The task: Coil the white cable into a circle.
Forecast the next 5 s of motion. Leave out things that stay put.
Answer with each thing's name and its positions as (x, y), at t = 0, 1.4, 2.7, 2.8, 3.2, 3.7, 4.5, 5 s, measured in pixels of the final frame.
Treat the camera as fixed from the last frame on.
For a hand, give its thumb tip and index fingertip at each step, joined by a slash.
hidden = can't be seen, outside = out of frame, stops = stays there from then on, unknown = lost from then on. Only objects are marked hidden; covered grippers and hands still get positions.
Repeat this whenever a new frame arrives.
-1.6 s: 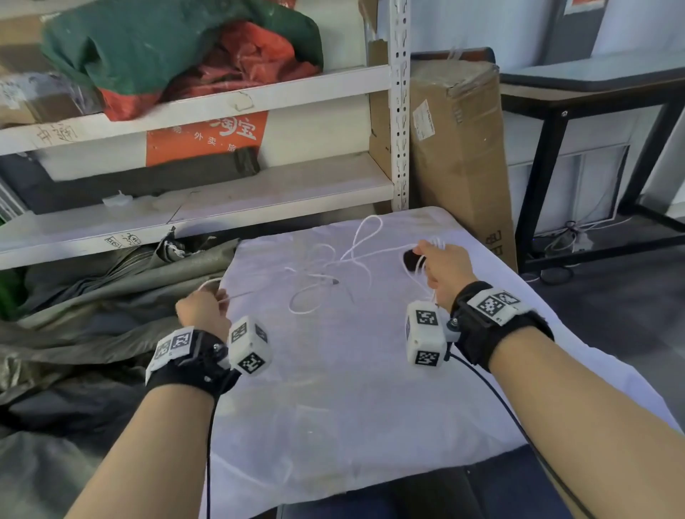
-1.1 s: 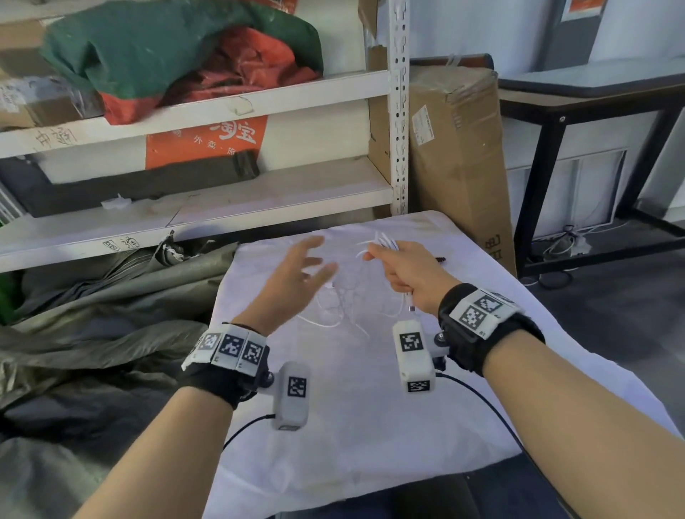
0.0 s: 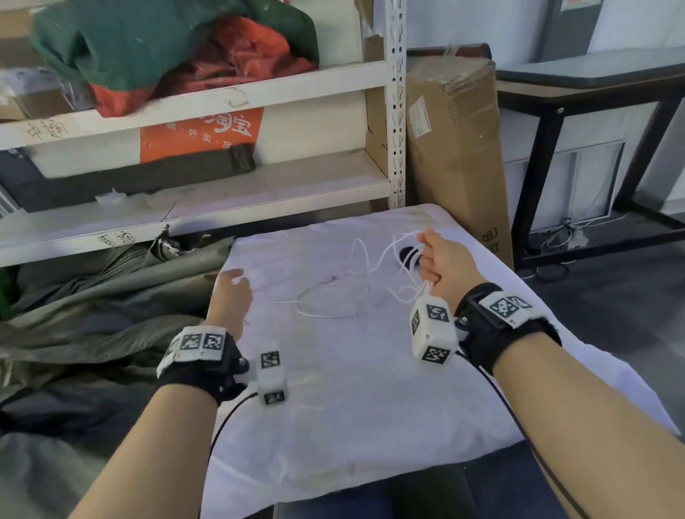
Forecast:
white cable: (369, 265) (362, 248) (362, 285) (364, 286) (367, 274) (356, 288) (417, 237) (423, 252)
left hand: (241, 282)/(241, 271) (222, 287)/(224, 283) (362, 269)/(360, 266) (370, 277)/(369, 273) (339, 261)/(347, 271) (332, 267)/(340, 273) (317, 305)/(303, 320) (313, 293)/(313, 299)
right hand: (426, 231)/(417, 240) (497, 232)/(485, 238) (360, 263)/(376, 288) (368, 251)/(381, 277) (395, 236)/(396, 255) (368, 254)/(381, 281) unknown

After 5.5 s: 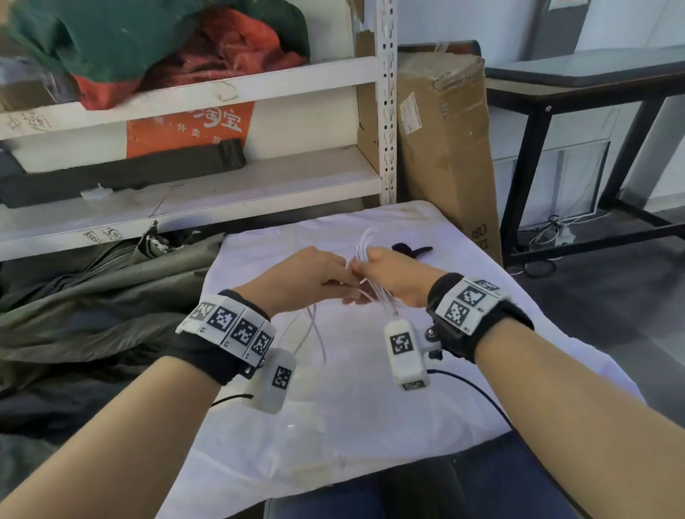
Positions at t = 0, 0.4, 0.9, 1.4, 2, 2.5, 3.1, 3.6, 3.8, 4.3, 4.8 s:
white cable: (366, 276) (338, 284) (360, 249) (413, 264) (389, 269) (382, 263) (376, 256) (375, 254) (377, 271) (369, 297) (353, 283)
left hand: (359, 290)/(361, 291) (331, 286)/(332, 278) (254, 236)/(272, 246) (238, 264)/(245, 259) (305, 255)/(311, 243) (300, 240)/(311, 244) (268, 236)/(256, 255) (248, 228)/(246, 241) (230, 207)/(229, 220) (372, 272)/(363, 224) (336, 270)/(338, 266)
right hand: (351, 266)/(344, 279) (349, 271)/(349, 296) (396, 252)/(394, 266) (426, 239)/(422, 251) (393, 246)/(386, 262) (396, 255)/(393, 272) (426, 236)/(421, 251) (415, 235)/(418, 253) (384, 272)/(400, 282) (368, 242)/(379, 270) (362, 244)/(364, 269)

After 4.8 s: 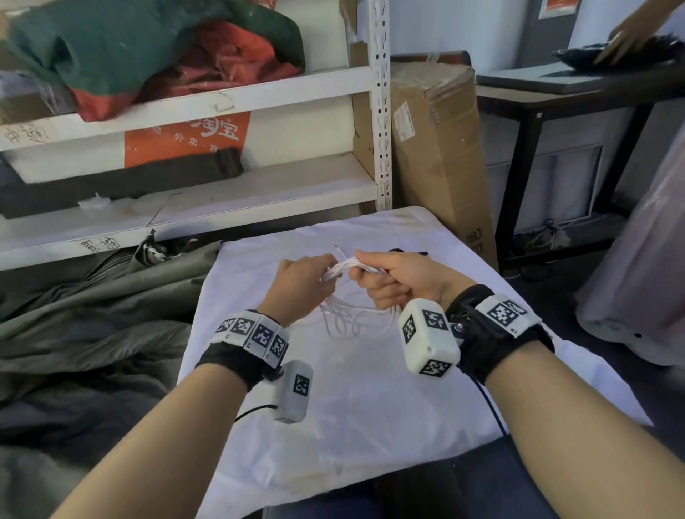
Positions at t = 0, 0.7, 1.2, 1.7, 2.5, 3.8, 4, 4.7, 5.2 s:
white cable: (348, 289) (341, 291) (333, 286) (348, 278) (420, 244) (380, 306) (351, 312) (403, 257) (411, 266)
left hand: (331, 276)/(333, 272) (324, 271)/(330, 272) (320, 270)/(330, 261) (337, 255)/(344, 265) (297, 292)/(288, 312) (366, 282)/(352, 284) (348, 270)/(331, 283) (305, 279)/(303, 284) (271, 239)/(280, 231)
right hand: (355, 251)/(357, 275) (351, 269)/(353, 291) (343, 257)/(352, 282) (376, 238)/(378, 259) (476, 228)/(470, 233) (358, 266)/(362, 299) (344, 292)/(368, 314) (455, 220)/(454, 233) (454, 230)/(449, 241)

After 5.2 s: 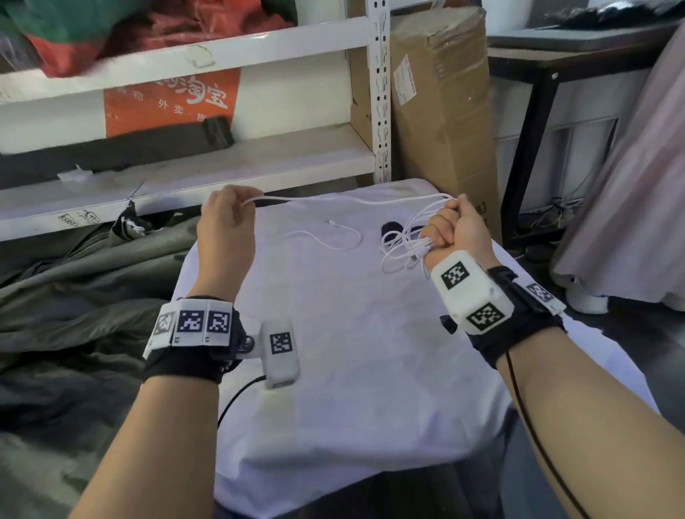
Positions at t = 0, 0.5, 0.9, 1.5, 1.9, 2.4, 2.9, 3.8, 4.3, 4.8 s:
white cable: (407, 235) (382, 253) (377, 263) (360, 277) (349, 267) (355, 272) (331, 269) (335, 267) (399, 234) (420, 248)
left hand: (247, 204)/(259, 195) (287, 227)/(290, 221) (358, 239)/(366, 257) (343, 227)/(347, 239) (322, 208)/(342, 239) (344, 272)/(351, 266) (301, 236)/(317, 221) (316, 236)/(328, 236) (311, 276)/(298, 293) (306, 249)/(309, 264)
right hand: (456, 196)/(450, 208) (389, 197)/(401, 224) (365, 209)/(388, 230) (345, 223)/(357, 249) (359, 202)/(370, 228) (366, 211)/(378, 232) (344, 235)/(338, 263) (348, 221)/(357, 242) (451, 195)/(455, 199) (478, 208)/(460, 211)

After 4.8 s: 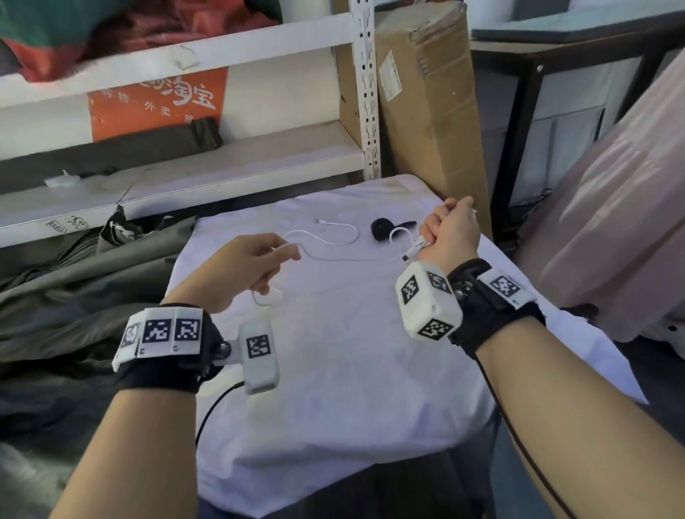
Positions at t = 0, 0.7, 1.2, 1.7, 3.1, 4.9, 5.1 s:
white cable: (407, 244) (356, 273) (335, 285) (377, 247) (358, 265) (392, 244) (404, 254)
left hand: (294, 249)/(297, 263) (350, 258)/(338, 265) (329, 238)/(304, 259) (257, 227)/(250, 235) (315, 226)/(310, 200) (269, 260)/(259, 271) (282, 261)/(280, 264)
right hand: (464, 202)/(446, 206) (342, 263)/(329, 268) (325, 226)/(336, 268) (400, 194)/(400, 210) (363, 210)/(366, 230) (455, 217)/(455, 218) (467, 223)/(461, 224)

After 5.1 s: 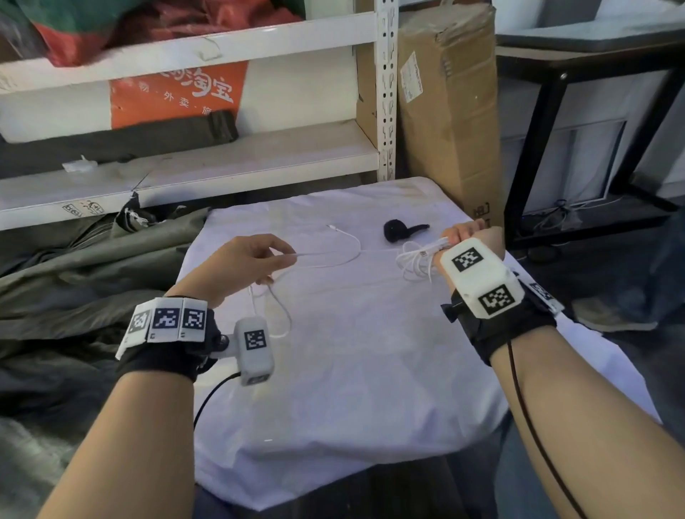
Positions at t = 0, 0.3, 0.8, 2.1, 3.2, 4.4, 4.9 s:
white cable: (417, 257) (422, 260) (396, 253) (381, 243) (375, 259) (419, 229) (421, 250)
left hand: (294, 257)/(293, 259) (279, 261)/(267, 271) (361, 292)/(363, 287) (311, 232)/(314, 247) (296, 214)/(291, 205) (313, 262)/(306, 279) (310, 265)/(312, 268)
right hand: (483, 229)/(477, 230) (479, 228)/(479, 227) (385, 221)/(378, 223) (410, 194)/(408, 208) (388, 210)/(386, 228) (489, 188)/(475, 196) (454, 213)/(450, 209)

